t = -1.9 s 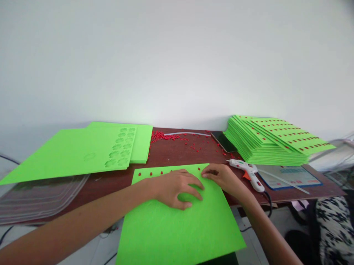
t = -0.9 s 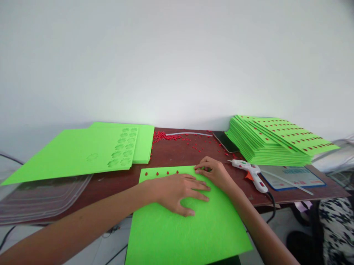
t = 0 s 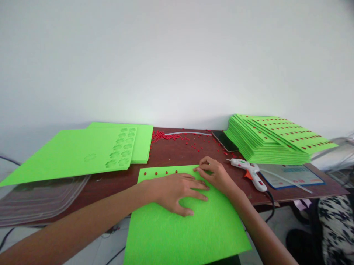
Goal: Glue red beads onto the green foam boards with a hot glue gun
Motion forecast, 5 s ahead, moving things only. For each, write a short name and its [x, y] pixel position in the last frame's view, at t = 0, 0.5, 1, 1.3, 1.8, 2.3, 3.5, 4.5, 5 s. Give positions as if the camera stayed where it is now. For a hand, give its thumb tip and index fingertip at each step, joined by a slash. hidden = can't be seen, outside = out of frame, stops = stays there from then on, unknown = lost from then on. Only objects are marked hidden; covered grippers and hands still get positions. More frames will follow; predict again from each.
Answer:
small red bead: hidden hidden hidden hidden hidden [190, 145] [187, 152] [186, 160] [186, 163]
left hand: [193, 217]/[210, 201] [193, 217]/[210, 202] [193, 217]/[211, 201] [193, 217]/[212, 201] [196, 219]/[212, 193] [196, 210]/[210, 191] stops
right hand: [198, 169]/[197, 173] [199, 169]/[198, 174] [200, 168]/[196, 171] [200, 168]/[196, 170] [200, 167]/[198, 169] [193, 145]/[189, 145] [189, 153]/[187, 153] [188, 161]/[185, 161] [188, 165]/[187, 164]

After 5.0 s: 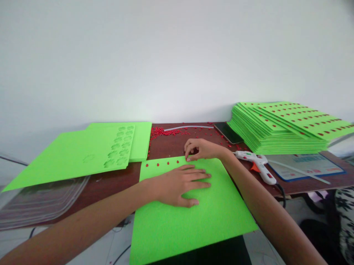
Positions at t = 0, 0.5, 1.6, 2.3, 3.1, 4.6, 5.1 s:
green foam board with a row of red beads: [189, 198] [189, 198] [189, 198] [189, 198] [189, 198] [189, 196] [196, 191]
white hot glue gun: [257, 161] [257, 161] [257, 161] [257, 161] [257, 161] [259, 162] [240, 153]
left hand: [198, 207]/[214, 186] [198, 207]/[215, 187] [198, 206]/[215, 186] [199, 205]/[214, 186] [198, 204]/[215, 185] [138, 207]/[148, 193] [142, 209]/[155, 194]
right hand: [188, 161]/[187, 160] [188, 160]/[186, 158] [187, 160]/[189, 159] [187, 160]/[188, 158] [187, 159]/[189, 159] [251, 167]/[266, 167] [228, 165]/[232, 167]

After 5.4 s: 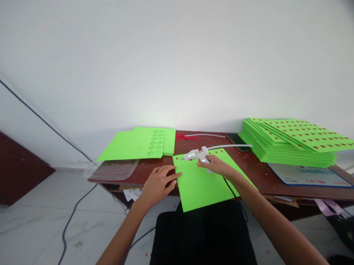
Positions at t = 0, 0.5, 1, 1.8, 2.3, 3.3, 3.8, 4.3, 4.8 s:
white hot glue gun: [201, 155] [198, 159] [198, 159] [198, 157] [206, 157] [205, 158] [206, 157] [213, 155] [213, 157]
right hand: [198, 164]/[203, 166] [196, 166]/[203, 169] [196, 166]/[203, 170] [196, 166]/[201, 168] [203, 164]/[210, 167] [203, 165]/[208, 169] [204, 164]/[209, 168] [208, 162]/[215, 166] [210, 164]/[216, 168]

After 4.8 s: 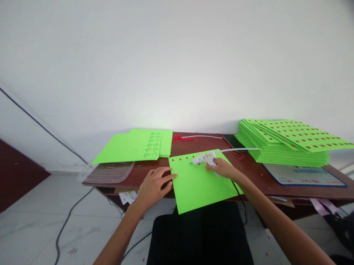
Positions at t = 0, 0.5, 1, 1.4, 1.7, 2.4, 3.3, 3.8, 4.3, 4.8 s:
white hot glue gun: [209, 158] [209, 158] [209, 157] [216, 157] [217, 158] [216, 159] [228, 156] [244, 160] [248, 162] [248, 162]
left hand: [170, 182]/[177, 176] [170, 182]/[177, 176] [170, 181]/[177, 176] [170, 182]/[177, 176] [170, 182]/[177, 176] [170, 182]/[177, 176] [170, 181]/[176, 177] [172, 182]/[177, 173] [175, 176]/[181, 170] [174, 175]/[180, 170]
right hand: [206, 166]/[213, 169] [207, 165]/[212, 169] [206, 165]/[212, 168] [212, 164]/[219, 167] [214, 165]/[220, 169] [213, 164]/[219, 169] [222, 159]/[230, 168] [242, 158]/[249, 167] [209, 148]/[207, 146] [187, 141]/[184, 140]

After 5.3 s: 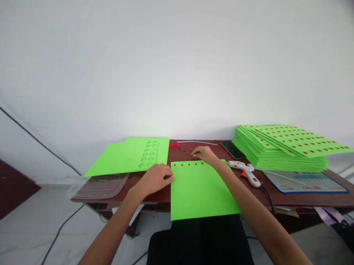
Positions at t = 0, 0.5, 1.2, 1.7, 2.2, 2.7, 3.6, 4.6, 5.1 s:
small red bead: hidden hidden hidden hidden [195, 157] [202, 144] [198, 168] stops
left hand: [175, 175]/[175, 176] [185, 154]/[184, 155] stops
right hand: [195, 155]/[192, 155] [196, 155]/[192, 155] [196, 156]/[193, 157] [196, 156]/[194, 158] [195, 158]/[195, 157] [201, 146]/[202, 146] [201, 169]/[199, 169] [203, 171]/[199, 172] [205, 160]/[201, 159]

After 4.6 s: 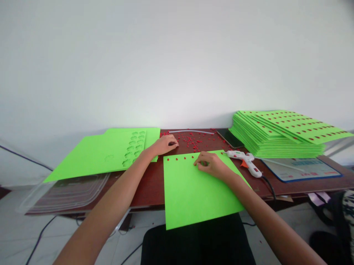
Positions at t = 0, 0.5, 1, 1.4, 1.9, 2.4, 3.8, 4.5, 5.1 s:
small red bead: hidden hidden hidden [192, 150] [195, 157] [197, 158] [185, 163] stops
right hand: [200, 164]/[195, 165] [201, 151]/[197, 151] [195, 150]/[192, 152] [194, 150]/[192, 151] [197, 155]/[195, 158] [199, 160]/[197, 158] [187, 164]/[185, 162] stops

